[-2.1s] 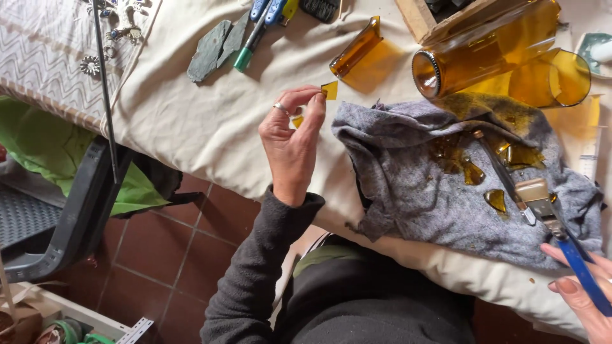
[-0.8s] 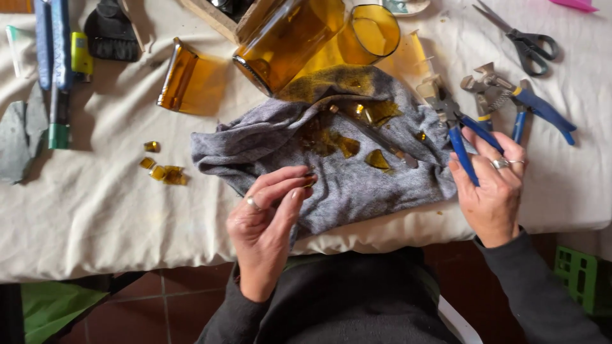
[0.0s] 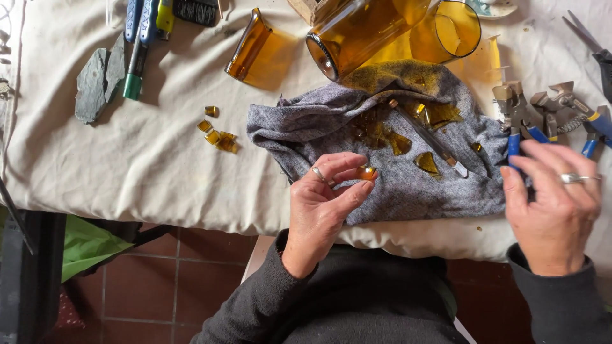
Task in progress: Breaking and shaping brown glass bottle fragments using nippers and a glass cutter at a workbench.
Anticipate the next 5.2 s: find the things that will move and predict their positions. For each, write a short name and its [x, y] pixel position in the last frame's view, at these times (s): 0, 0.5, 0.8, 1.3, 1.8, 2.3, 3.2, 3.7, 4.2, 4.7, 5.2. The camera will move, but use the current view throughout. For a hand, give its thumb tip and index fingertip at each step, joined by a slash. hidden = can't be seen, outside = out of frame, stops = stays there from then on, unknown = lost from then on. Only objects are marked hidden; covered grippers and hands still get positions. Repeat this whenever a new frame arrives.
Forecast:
blue-handled flat-jaw glass pliers: [520, 122] [520, 122] [520, 122] [520, 122] [520, 122] [520, 122] [520, 122] [520, 122] [520, 122] [529, 140] [569, 162]
pen-style glass cutter: [428, 139] [428, 132] [489, 155] [461, 217] [457, 219] [431, 215] [408, 217] [482, 245] [408, 155] stops
small amber glass fragment: [367, 173] [360, 173] [356, 173] [349, 180] [349, 180] [353, 183] [351, 185] [351, 190] [363, 187] [360, 183] [359, 183]
left hand: [369, 186]/[365, 159] [360, 176]/[369, 167] [352, 200]/[356, 183] [340, 204]/[343, 192] [370, 215]/[366, 199] [360, 228]/[352, 214] [351, 222]/[349, 211] [348, 213]/[346, 206] [363, 196]/[357, 183] [345, 178]/[354, 186] [343, 181]/[354, 182]
right hand: [504, 171]/[514, 168] [447, 155]/[450, 132] [474, 163]/[486, 150] [436, 193]/[452, 188] [443, 189]/[444, 188] [471, 219]/[423, 216] [414, 198]/[400, 213] [463, 200]/[450, 228] [476, 179]/[491, 166] [545, 200]/[554, 186] [585, 217]/[579, 230]

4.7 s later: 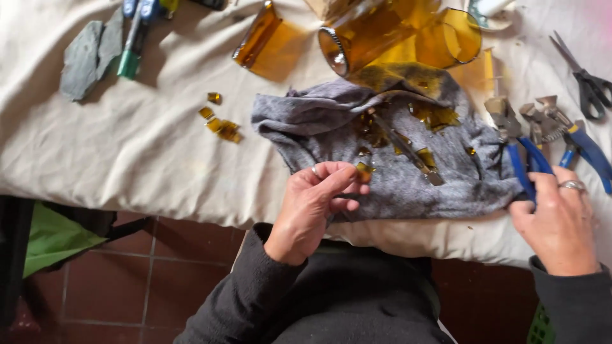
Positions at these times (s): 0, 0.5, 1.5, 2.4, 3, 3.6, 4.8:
blue-handled flat-jaw glass pliers: [516, 143] [549, 166] [418, 220] [425, 225] stops
small amber glass fragment: [363, 173] [362, 173] [369, 186] [375, 190] stops
left hand: [349, 167]/[357, 175] [347, 170]/[357, 172] [357, 184]/[366, 185] [368, 189]/[374, 190] stops
right hand: [528, 199]/[537, 186] [561, 217]/[554, 229] [449, 269]/[431, 251] [440, 257]/[448, 237] [443, 266]/[452, 244] [449, 266]/[437, 225] [442, 268]/[449, 246]

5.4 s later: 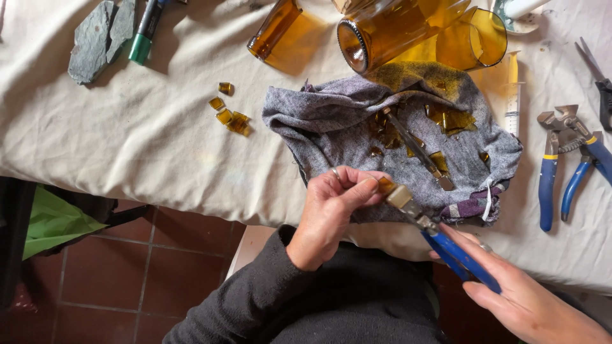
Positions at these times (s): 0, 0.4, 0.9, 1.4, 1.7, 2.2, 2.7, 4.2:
blue-handled flat-jaw glass pliers: [432, 231] [459, 232] [451, 231] [449, 233] [449, 234] [448, 230] [439, 233] [437, 230]
left hand: [373, 180]/[380, 181] [367, 174]/[366, 184] [369, 178]/[370, 185] [381, 194]/[367, 178] [380, 193]/[374, 178] [373, 184]/[375, 175] [378, 187]/[380, 186] [378, 190]/[378, 193]
right hand: [466, 287]/[446, 233] [490, 299]/[462, 247] [486, 296]/[458, 248] [483, 299]/[454, 248] [484, 299]/[456, 249] [479, 288]/[455, 240] [474, 284]/[453, 225] [442, 269]/[449, 247]

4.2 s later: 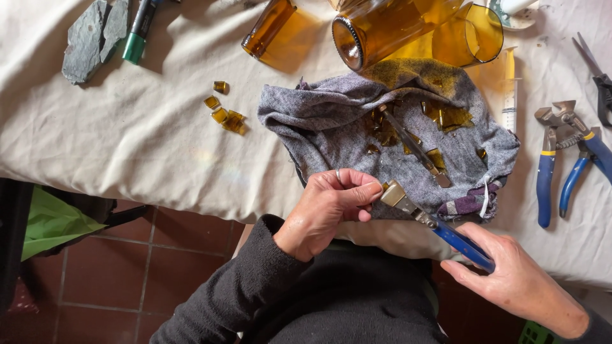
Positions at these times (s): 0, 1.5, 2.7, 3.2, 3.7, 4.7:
blue-handled flat-jaw glass pliers: [435, 226] [545, 174] stops
pen-style glass cutter: [415, 146] [411, 141] [497, 180] [437, 197] [424, 198] [433, 213]
small amber glass fragment: [385, 187] [352, 164] [371, 160] [368, 167] stops
left hand: [375, 186]/[375, 189] [342, 182]/[347, 168] [379, 191]/[369, 167] [380, 203]/[370, 198] [374, 203]/[370, 195] [373, 204]/[369, 193]
right hand: [441, 265]/[448, 243] [411, 151]/[417, 126] outside/[521, 189] [491, 197]/[450, 209] [455, 200]/[432, 212] [458, 208]/[438, 222]

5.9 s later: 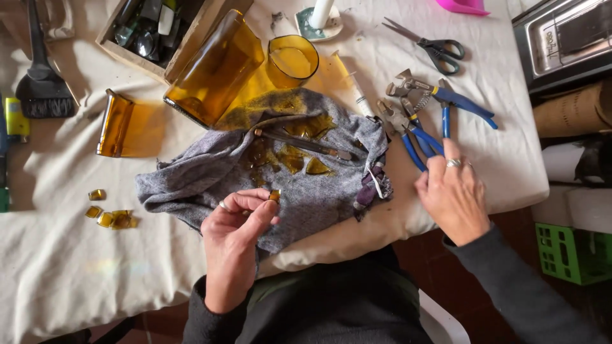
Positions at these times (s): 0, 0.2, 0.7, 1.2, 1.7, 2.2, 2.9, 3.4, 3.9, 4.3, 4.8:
blue-handled flat-jaw glass pliers: [407, 132] [408, 127] [407, 134] [455, 115] [347, 233] [331, 220] [338, 206] [326, 202] [412, 195] [443, 134] [420, 134]
small amber glass fragment: [274, 196] [283, 199] [255, 197] [247, 204] [263, 214] [268, 210] [267, 205] [257, 204] [93, 234] [83, 239] [83, 239]
larger squarish amber glass fragment: [260, 155] [260, 155] [260, 155] [260, 155] [260, 155] [260, 155] [260, 155] [260, 155] [260, 155] [260, 155] [250, 179]
left hand: [267, 204]/[266, 202] [270, 202]/[268, 204] [244, 200]/[251, 187] [240, 204]/[250, 192] [257, 214]/[265, 208] [264, 212]/[268, 205] [262, 208]/[268, 199] [256, 204]/[259, 191] [107, 232]/[100, 220] [168, 213]/[162, 199] [268, 168]/[238, 166]
right hand: [426, 173]/[439, 165] [413, 163]/[435, 160] [428, 175]/[435, 158] [470, 155]/[467, 168] [383, 262]/[365, 250] [367, 250]/[354, 236] [371, 237]/[385, 219] [366, 225]/[358, 220] [429, 212]/[418, 223] [438, 190]/[437, 180] [415, 172]/[427, 158]

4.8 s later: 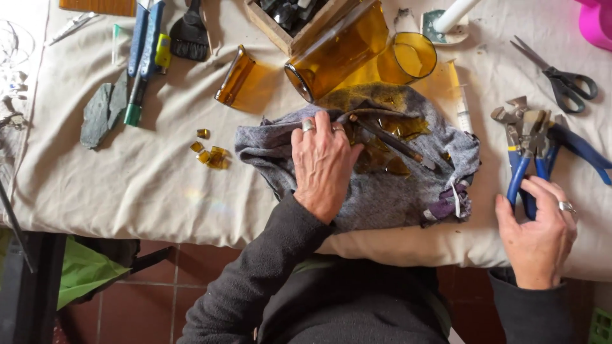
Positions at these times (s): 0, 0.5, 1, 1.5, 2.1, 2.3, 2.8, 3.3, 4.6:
pen-style glass cutter: [393, 142] [393, 140] [413, 188] [388, 206] [417, 191] [421, 190] [393, 187] [378, 195] [348, 186]
larger squarish amber glass fragment: [335, 153] [325, 171] [316, 189] [321, 192] [333, 178] [332, 177] stops
left hand: [361, 148]/[335, 139] [351, 128]/[331, 134] [308, 216]/[308, 202] [309, 228]/[312, 207] [324, 211]/[328, 195] [328, 213]/[325, 193] [350, 220]/[340, 197] [327, 223]/[326, 209] [327, 224]/[328, 207]
right hand: [506, 197]/[526, 187] [407, 157]/[407, 143] [399, 178]/[413, 177] [370, 188]/[381, 189] [457, 181]/[416, 188] [483, 178]/[429, 199] [456, 148]/[420, 189] [424, 193]/[394, 203] [368, 176]/[365, 196]

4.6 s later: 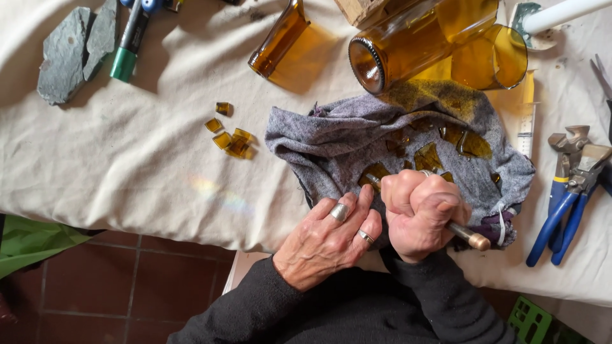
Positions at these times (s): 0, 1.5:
left hand: [361, 230]/[367, 211] [369, 221]/[375, 200]
right hand: [452, 201]/[420, 211] [465, 207]/[427, 209]

